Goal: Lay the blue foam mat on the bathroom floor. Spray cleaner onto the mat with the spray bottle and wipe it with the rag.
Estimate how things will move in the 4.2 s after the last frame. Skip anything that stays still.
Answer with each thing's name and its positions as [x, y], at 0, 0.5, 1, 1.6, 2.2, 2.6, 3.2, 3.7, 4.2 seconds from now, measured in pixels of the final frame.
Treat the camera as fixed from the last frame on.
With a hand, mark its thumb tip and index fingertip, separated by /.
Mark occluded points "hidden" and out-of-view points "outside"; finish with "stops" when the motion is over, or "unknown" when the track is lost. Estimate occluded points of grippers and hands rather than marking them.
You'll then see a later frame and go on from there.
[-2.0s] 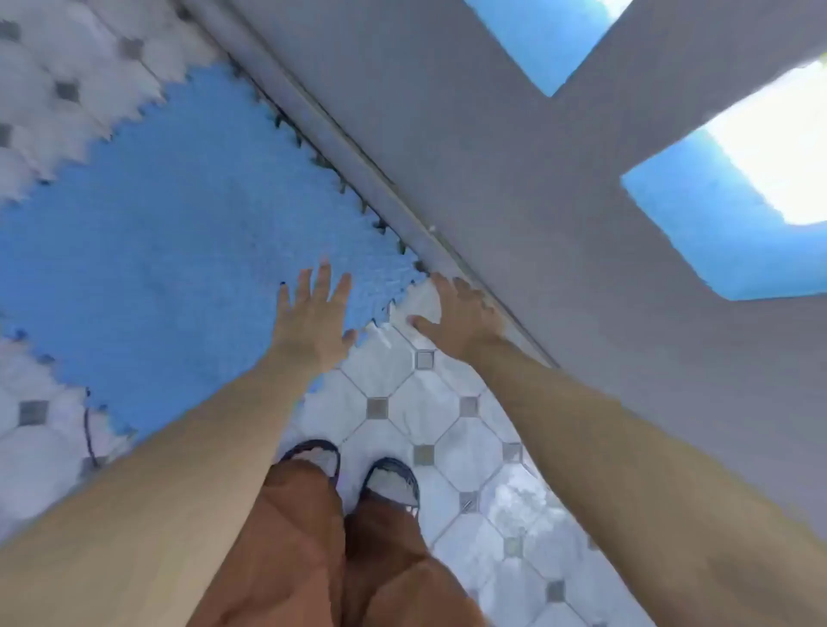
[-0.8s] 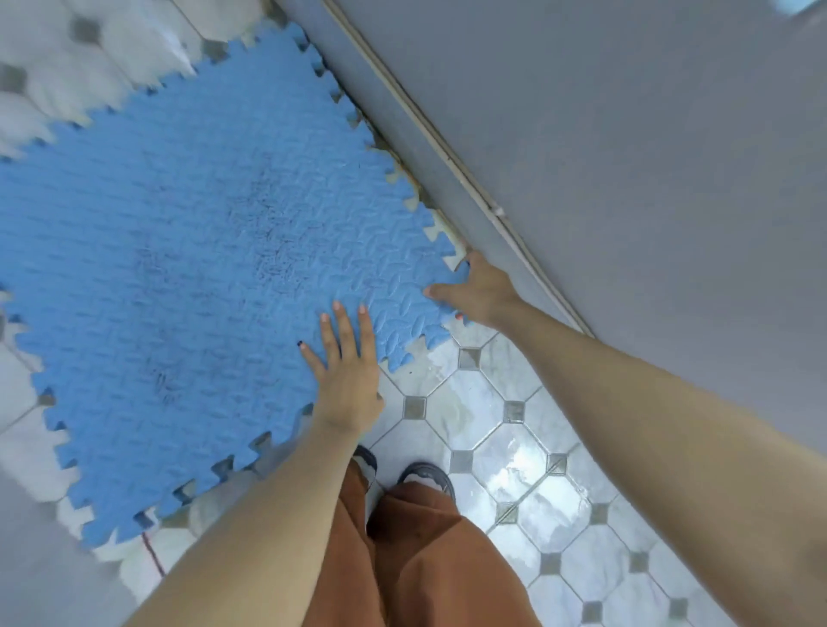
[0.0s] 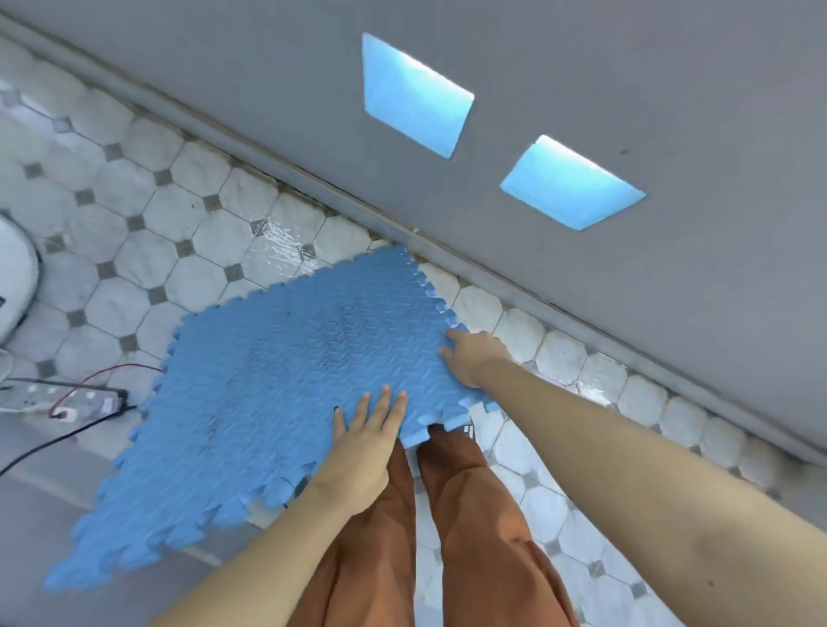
blue foam mat: [297, 368] [475, 382] [625, 517] [717, 618] [681, 575] [636, 519] [646, 512] stops
left hand: [364, 446]/[398, 385] [522, 523]/[581, 489] outside outside [747, 587]/[764, 561] [646, 508]/[683, 510] [694, 540]/[745, 545] unknown
right hand: [445, 345]/[451, 337] [645, 488]/[648, 476] outside outside outside [610, 617]/outside outside unknown

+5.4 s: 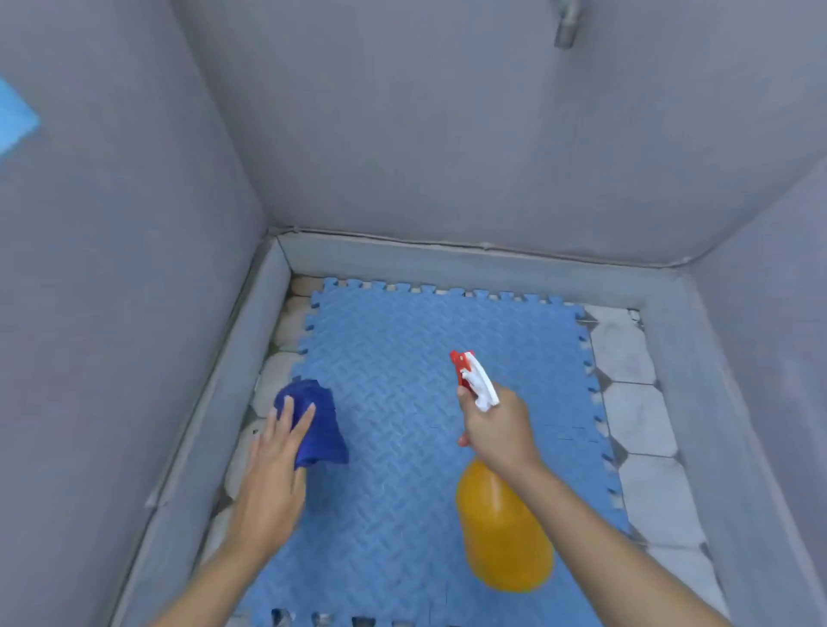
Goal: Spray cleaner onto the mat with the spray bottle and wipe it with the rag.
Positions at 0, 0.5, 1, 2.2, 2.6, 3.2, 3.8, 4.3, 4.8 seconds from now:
yellow spray bottle: [501, 515] [485, 513] [480, 522] [572, 543] [565, 571] outside outside outside outside
dark blue rag: [310, 423] [325, 494] [323, 502] [349, 484] [341, 487] [297, 508] [341, 554] stops
left hand: [284, 463]/[305, 401] [342, 539]/[349, 477] [339, 527]/[339, 476] [370, 482]/[357, 429] [363, 474]/[354, 432] [319, 483]/[319, 443] [416, 491]/[404, 429] [519, 441]/[513, 381] [504, 550]/[501, 471]
right hand: [462, 392]/[458, 400] [417, 407]/[436, 415] [392, 434]/[410, 441] [586, 423]/[577, 449] [544, 444]/[540, 469] [401, 615]/[451, 605] [511, 565]/[552, 591] [606, 616]/outside [622, 617]/outside

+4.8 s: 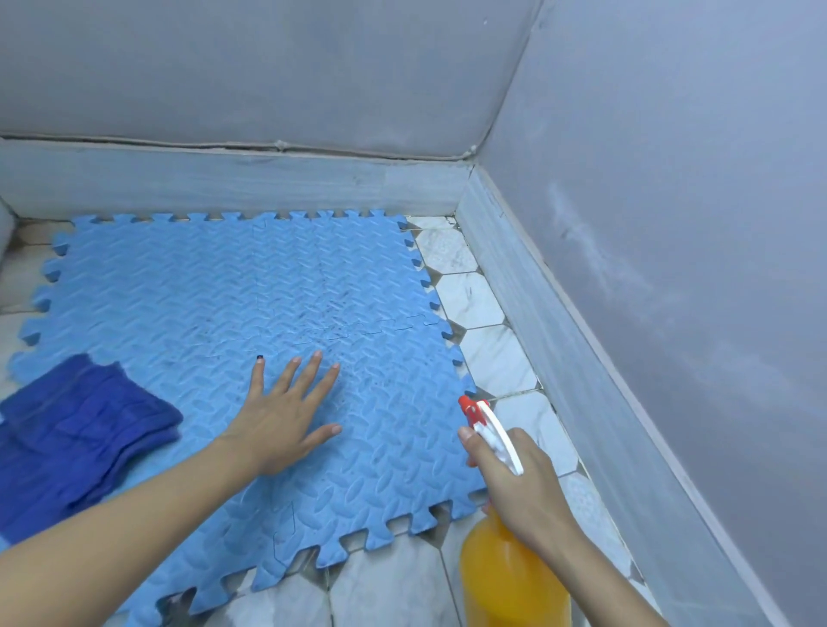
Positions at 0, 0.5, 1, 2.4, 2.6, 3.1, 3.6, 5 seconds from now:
yellow spray bottle: [512, 575] [555, 581] [602, 487] [516, 450] stops
dark blue rag: [75, 440] [75, 440] hidden [161, 363] [149, 326] [158, 381] [169, 498] [144, 235]
left hand: [339, 421]/[333, 358] [369, 378]/[359, 315] [414, 369]/[407, 297] [205, 385]/[185, 347] [202, 342]/[175, 310] [200, 401]/[186, 361] [180, 554]/[197, 500] [193, 249]/[176, 228]
right hand: [462, 426]/[474, 460] [522, 421]/[537, 462] [656, 421]/[665, 422] [293, 373]/[304, 340] [300, 371]/[310, 338] [301, 376]/[310, 340] [300, 376]/[310, 340] [296, 314]/[308, 292]

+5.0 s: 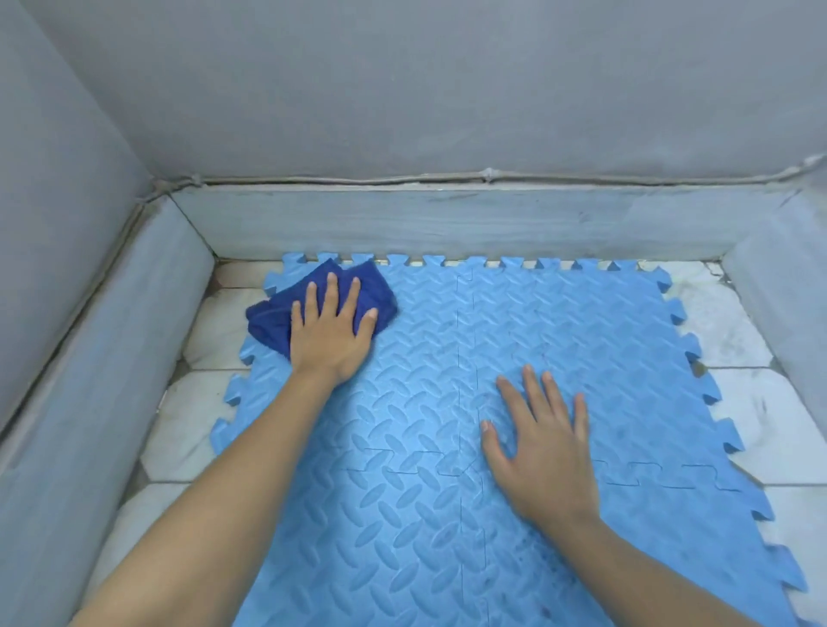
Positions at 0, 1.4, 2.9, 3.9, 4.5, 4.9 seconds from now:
dark blue rag: [323, 308] [536, 476] [527, 547] [660, 420] [687, 549] outside
left hand: [370, 312]/[353, 281] [578, 553]/[598, 505] outside/[588, 582] [727, 477]/[718, 436] outside/[761, 586] outside
right hand: [489, 426]/[502, 385] [733, 481]/[721, 434] [733, 495]/[720, 442] outside outside outside

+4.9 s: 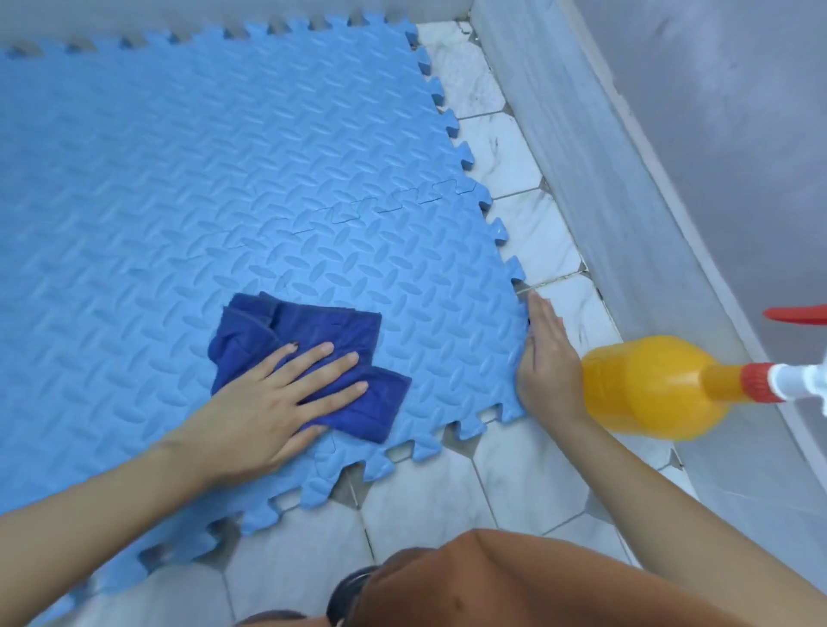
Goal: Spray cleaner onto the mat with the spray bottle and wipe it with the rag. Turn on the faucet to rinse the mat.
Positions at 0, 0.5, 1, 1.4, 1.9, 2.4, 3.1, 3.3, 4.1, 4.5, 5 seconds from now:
dark blue rag: [308, 365] [302, 431] [45, 337] [184, 221] [71, 282] [73, 287] [201, 231] [190, 217] hidden hidden hidden
left hand: [324, 418]/[353, 376] [295, 505]/[322, 449] [130, 352]/[129, 304] [253, 215]/[255, 177] [120, 261]/[114, 223] [58, 313]/[51, 262] [234, 257]/[210, 208] [218, 223]/[183, 164] unknown
right hand: [536, 334]/[534, 295] [329, 327]/[333, 282] [327, 310]/[321, 281] [354, 242]/[355, 202] [355, 244]/[356, 202] [352, 244]/[356, 203] [352, 242]/[353, 199] [332, 213]/[353, 170] unknown

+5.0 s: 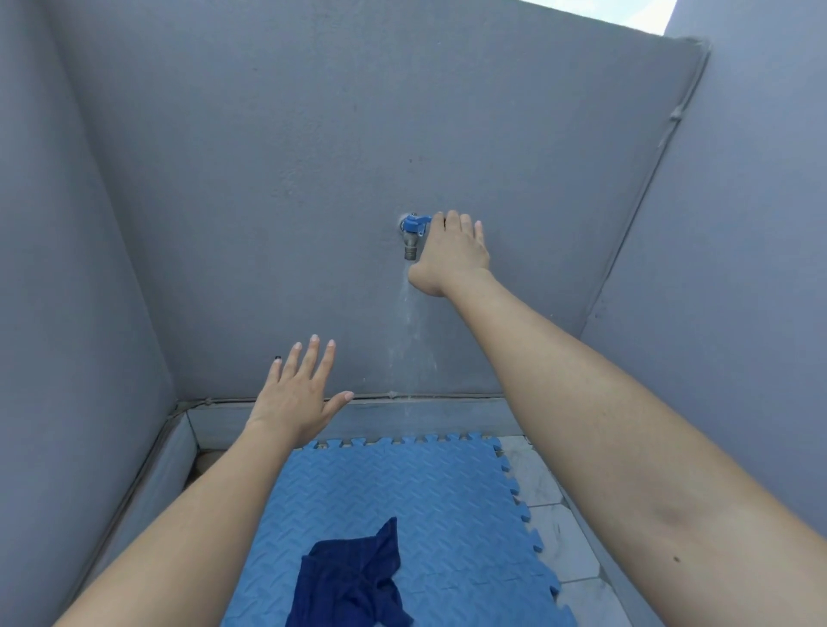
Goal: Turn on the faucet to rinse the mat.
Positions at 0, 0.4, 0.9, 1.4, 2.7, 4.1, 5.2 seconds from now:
dark blue rag: [349, 582] [349, 582] [349, 582] [389, 506] [311, 524] [437, 506] outside
left hand: [350, 388]/[330, 338] [347, 409]/[328, 359] [362, 480]/[347, 430] [409, 524]/[409, 504] [340, 561]/[346, 533] [433, 545]/[441, 524] outside
right hand: [419, 265]/[444, 216] [436, 283]/[447, 209] [437, 417]/[446, 367] [474, 557]/[483, 523] [480, 557]/[485, 526] [500, 554]/[497, 529] outside/[506, 597]

